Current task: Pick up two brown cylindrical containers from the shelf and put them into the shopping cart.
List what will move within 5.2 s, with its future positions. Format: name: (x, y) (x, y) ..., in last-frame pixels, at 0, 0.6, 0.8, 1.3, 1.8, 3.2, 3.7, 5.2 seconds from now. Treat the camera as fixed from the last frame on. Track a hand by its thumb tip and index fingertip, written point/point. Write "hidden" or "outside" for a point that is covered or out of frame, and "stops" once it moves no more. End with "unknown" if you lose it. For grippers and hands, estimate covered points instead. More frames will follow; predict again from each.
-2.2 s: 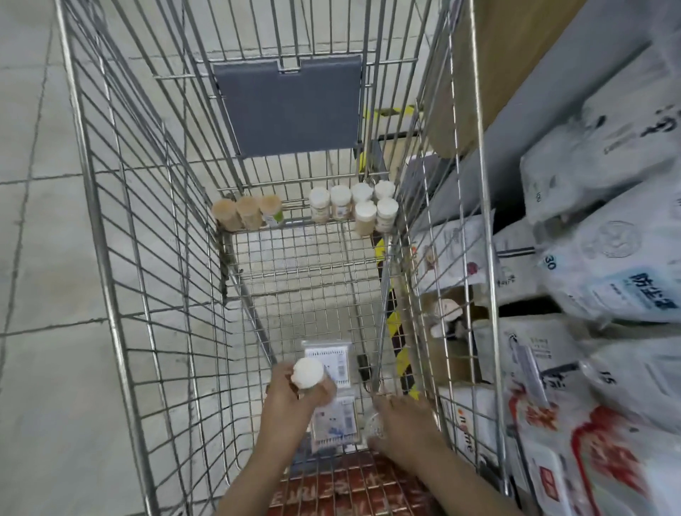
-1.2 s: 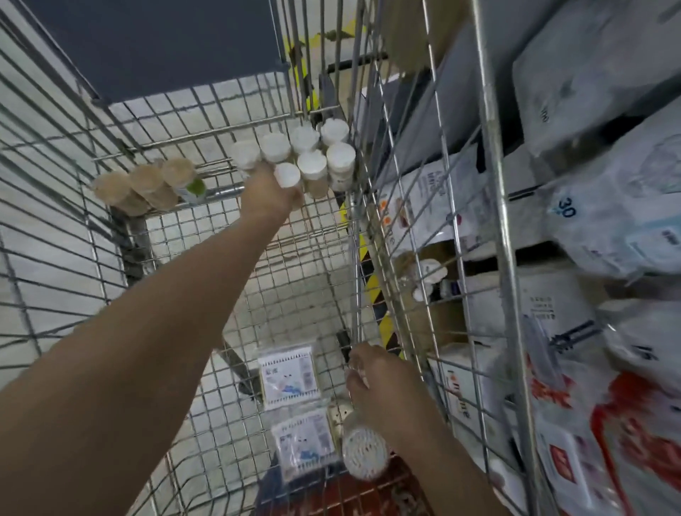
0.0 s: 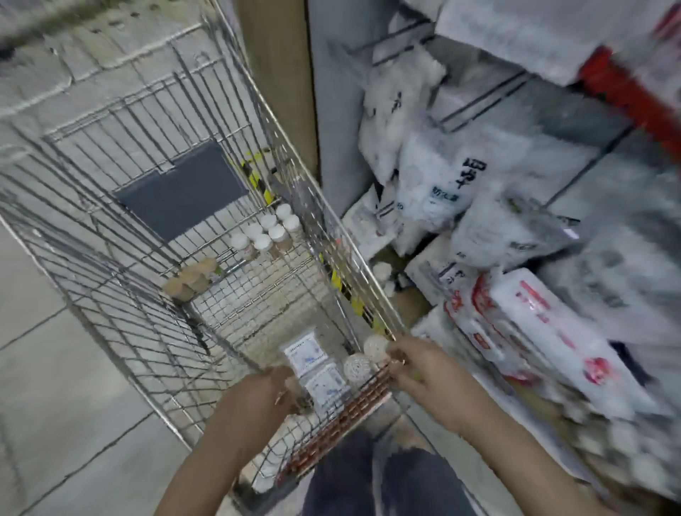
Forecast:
left hand: (301, 380)/(303, 357) outside unknown
right hand: (386, 361)/(381, 349) outside unknown

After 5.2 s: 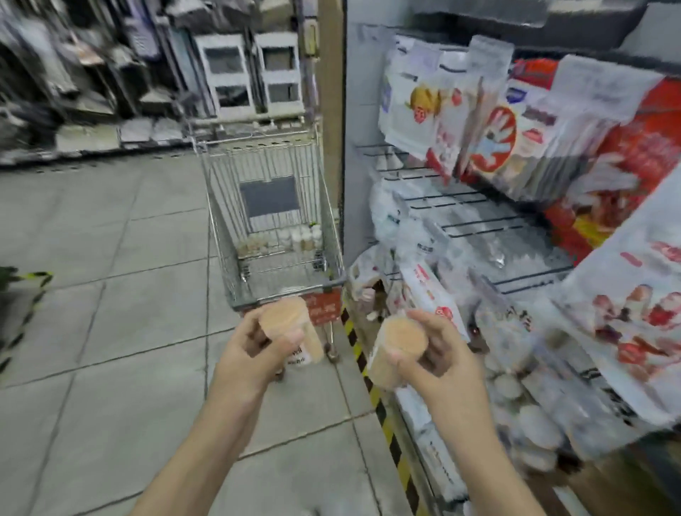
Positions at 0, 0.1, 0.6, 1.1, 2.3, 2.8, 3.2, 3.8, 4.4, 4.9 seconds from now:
brown toothpick jar: (291, 330) (243, 316) (218, 251) (252, 213) (244, 244) stops
brown toothpick jar: (397, 350) (352, 329) (294, 256) (296, 224) (273, 238) stops
left hand: (301, 341)/(291, 304) (249, 321)/(248, 295) (228, 251)/(219, 243) (258, 214)/(251, 209) (249, 245)/(242, 244) (246, 247)/(239, 248) (246, 246)/(240, 247) (268, 240)/(268, 240) (264, 216)/(267, 211) (346, 221)/(358, 216)
right hand: (390, 358)/(404, 315) (339, 333)/(356, 301) (287, 258)/(292, 239) (289, 221)/(292, 209) (267, 236)/(272, 232) (267, 238)/(274, 231) (270, 237)/(267, 231) (295, 237)/(291, 238) (320, 221)/(316, 219) (377, 272)/(379, 264)

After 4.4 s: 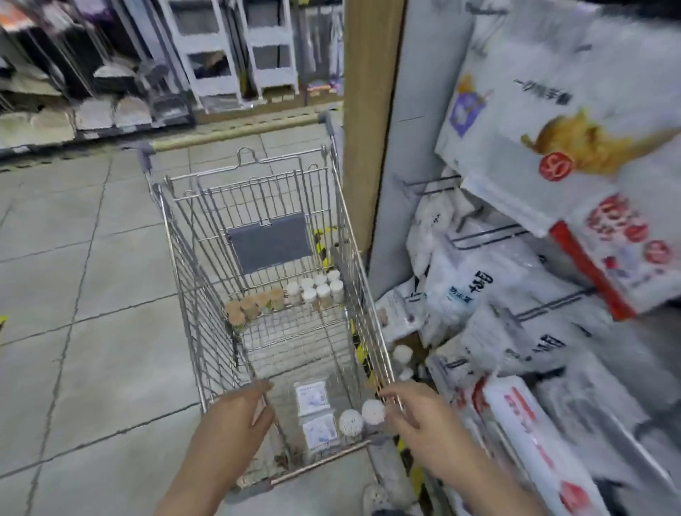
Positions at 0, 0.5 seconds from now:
left hand: (278, 396)/(280, 369) outside
right hand: (385, 402)/(373, 387) outside

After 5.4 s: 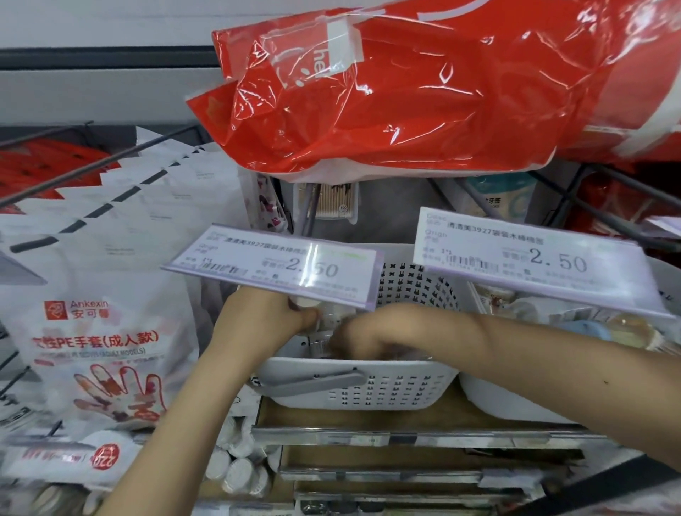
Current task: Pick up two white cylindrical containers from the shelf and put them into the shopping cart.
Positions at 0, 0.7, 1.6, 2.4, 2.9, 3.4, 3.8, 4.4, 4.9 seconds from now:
white-lidded toothpick jar: (317, 310) (286, 321) hidden outside outside outside outside outside outside
brown toothpick jar with green label: hidden (403, 311) outside outside outside outside outside outside outside
left hand: (318, 308)/(311, 299) (314, 342)/(275, 289) unknown
right hand: (342, 370)/(340, 364) (389, 339)/(396, 279) unknown

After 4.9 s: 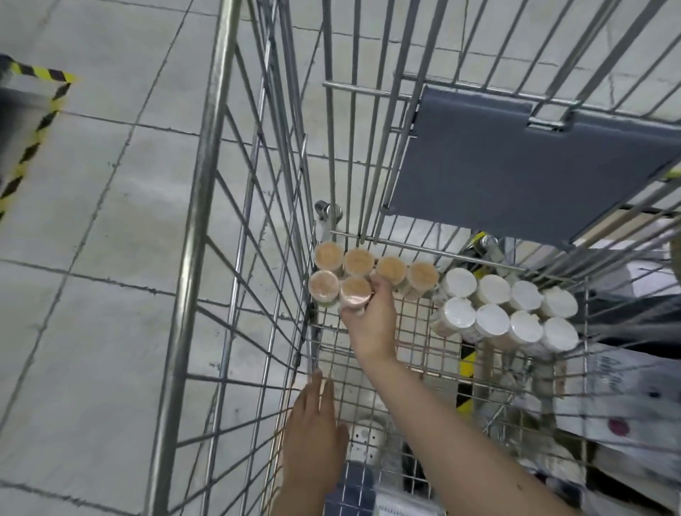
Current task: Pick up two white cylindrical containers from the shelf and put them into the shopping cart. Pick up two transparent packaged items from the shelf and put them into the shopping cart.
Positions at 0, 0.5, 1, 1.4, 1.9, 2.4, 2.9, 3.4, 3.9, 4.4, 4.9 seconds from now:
left hand: (345, 411)/(328, 364) (345, 421)/(337, 391) outside unknown
right hand: (344, 310)/(362, 278) (410, 405)/(401, 387) outside unknown

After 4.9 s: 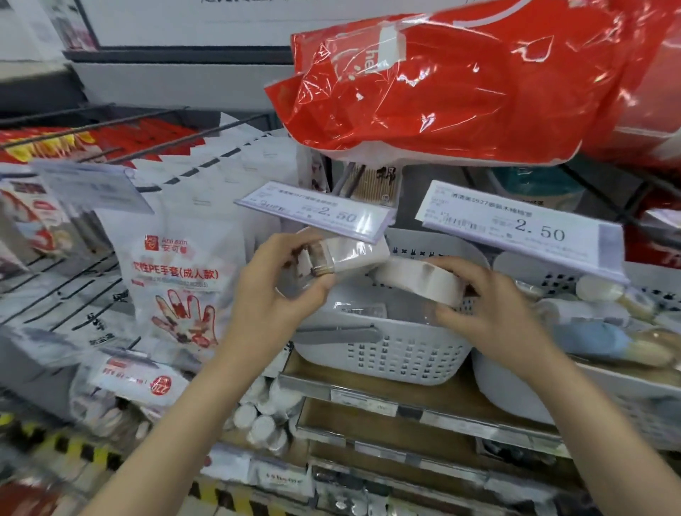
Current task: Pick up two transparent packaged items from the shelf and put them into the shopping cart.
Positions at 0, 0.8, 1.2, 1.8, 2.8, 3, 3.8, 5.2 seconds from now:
clear flat toothpick box: (346, 255) outside outside outside outside outside outside outside
clear flat toothpick box: (419, 281) outside outside outside outside outside outside outside
left hand: (332, 275)/(326, 236) outside outside outside outside outside outside outside
right hand: (420, 307)/(418, 263) outside/(94, 507) outside outside outside outside outside outside

